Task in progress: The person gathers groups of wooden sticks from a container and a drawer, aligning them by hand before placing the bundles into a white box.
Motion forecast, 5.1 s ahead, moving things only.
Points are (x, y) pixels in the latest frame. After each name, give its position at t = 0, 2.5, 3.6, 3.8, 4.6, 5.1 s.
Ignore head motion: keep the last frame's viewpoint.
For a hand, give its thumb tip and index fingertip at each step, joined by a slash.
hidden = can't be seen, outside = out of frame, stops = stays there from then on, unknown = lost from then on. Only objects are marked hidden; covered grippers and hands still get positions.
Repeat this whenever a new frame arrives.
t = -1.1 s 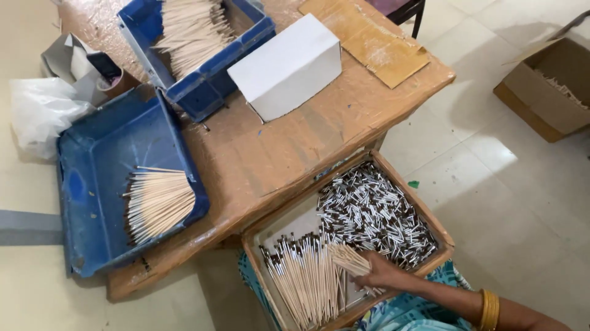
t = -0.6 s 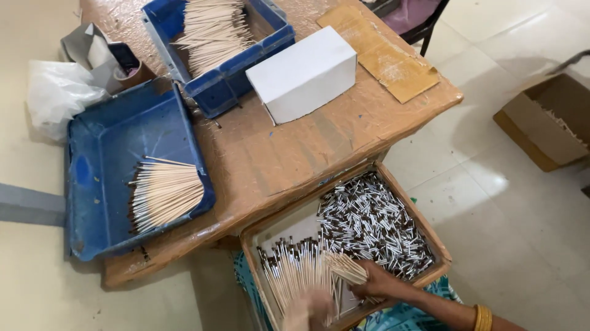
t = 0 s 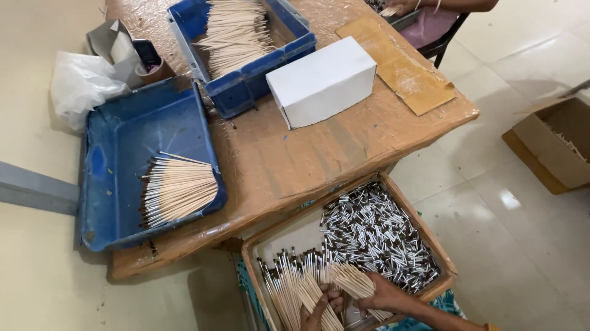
large bundle of wooden sticks: (356, 286) (368, 278) (373, 275) (358, 206) (363, 258) (359, 268)
small bundle of wooden sticks: (317, 303) hidden (332, 292) stops
right hand: (357, 305)/(352, 294) (367, 301)/(359, 292) (371, 288)/(366, 264) (352, 234)/(345, 213) (357, 274)/(353, 259) (352, 285)/(349, 271)

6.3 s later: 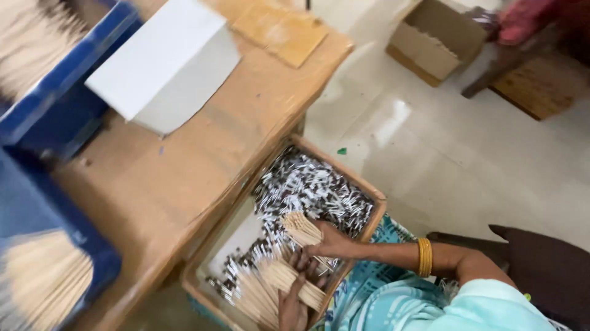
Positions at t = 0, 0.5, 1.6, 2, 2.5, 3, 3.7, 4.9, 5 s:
large bundle of wooden sticks: (305, 234) (316, 241) (311, 271) (311, 268) (307, 230) (303, 239) (325, 254) (313, 231) (308, 235)
small bundle of wooden sticks: (293, 283) (289, 275) (271, 260) (276, 258) (292, 267) (290, 264) (285, 266) (296, 261) (297, 262)
left hand: (302, 275)/(294, 255) (294, 271)/(290, 256) (285, 266)/(285, 240) (292, 263)/(288, 241) (301, 262)/(296, 252) (295, 260)/(286, 261) (290, 261)/(290, 239) (305, 261)/(301, 248) (307, 263)/(301, 252)
right hand: (306, 252)/(298, 233) (313, 260)/(302, 249) (306, 262)/(295, 261) (304, 260)/(295, 261) (301, 251)/(298, 241) (305, 255)/(302, 239) (320, 259)/(310, 242) (306, 251)/(298, 236) (303, 254)/(298, 236)

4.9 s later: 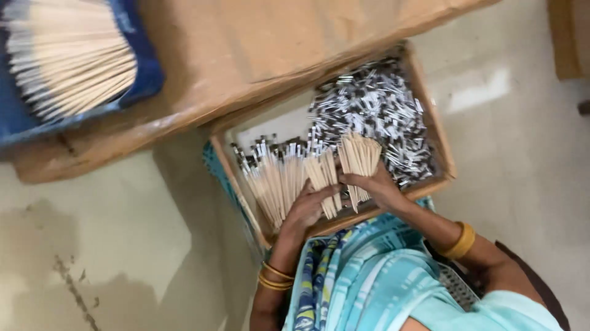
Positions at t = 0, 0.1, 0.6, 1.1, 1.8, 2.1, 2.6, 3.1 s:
large bundle of wooden sticks: (359, 164) (351, 164) (348, 192) (357, 181) (362, 169) (347, 206) (344, 171) (337, 189)
small bundle of wooden sticks: (323, 182) (322, 183) (320, 186) (319, 190) (321, 192) (319, 191) (326, 195) (312, 194)
left hand: (333, 186)/(332, 173) (333, 190)/(329, 176) (330, 186)/(337, 170) (333, 192)/(337, 163) (325, 191)/(334, 164) (332, 191)/(338, 170) (333, 198)/(336, 174) (327, 188)/(327, 158)
right hand: (343, 179)/(340, 161) (337, 180)/(339, 161) (340, 193)/(340, 166) (343, 193)/(342, 176) (352, 186)/(349, 166) (343, 204)/(337, 186) (339, 190)/(338, 171) (332, 196)/(332, 162)

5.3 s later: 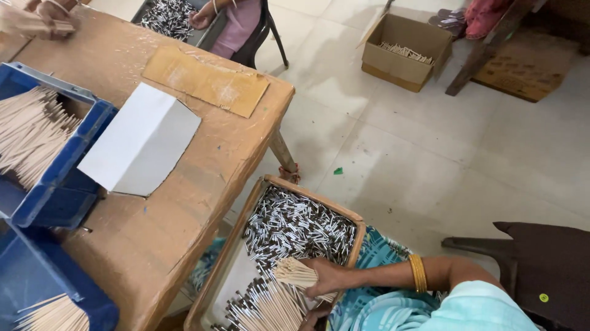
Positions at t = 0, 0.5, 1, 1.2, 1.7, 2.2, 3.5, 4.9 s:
large bundle of wooden sticks: (301, 277) (301, 277) (299, 284) (294, 290) (197, 275) (184, 228) (202, 277) (222, 194)
right hand: (309, 293)/(296, 273) (310, 295)/(296, 277) (307, 304)/(292, 292) (303, 313)/(283, 308) (214, 272)/(187, 252) (205, 251)/(187, 240) (203, 300)/(202, 318) (193, 212)/(202, 202)

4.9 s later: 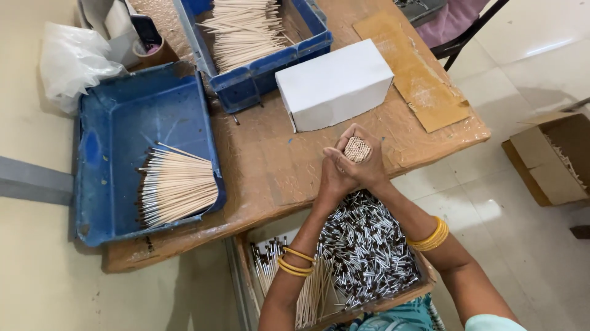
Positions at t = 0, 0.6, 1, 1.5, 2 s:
large bundle of wooden sticks: (356, 152) (396, 120) (387, 126) (383, 124) (406, 106)
white cardboard box: (335, 85) (335, 85) (335, 77) (336, 82) (318, 49)
left hand: (369, 163)/(351, 125) (339, 147)/(310, 116) (318, 110)/(287, 69) (319, 138)/(291, 84) (287, 108)/(262, 78)
right hand: (328, 150)/(340, 147) (372, 107)/(385, 105) (367, 113)/(381, 114) (362, 113)/(377, 113) (402, 85)/(413, 83)

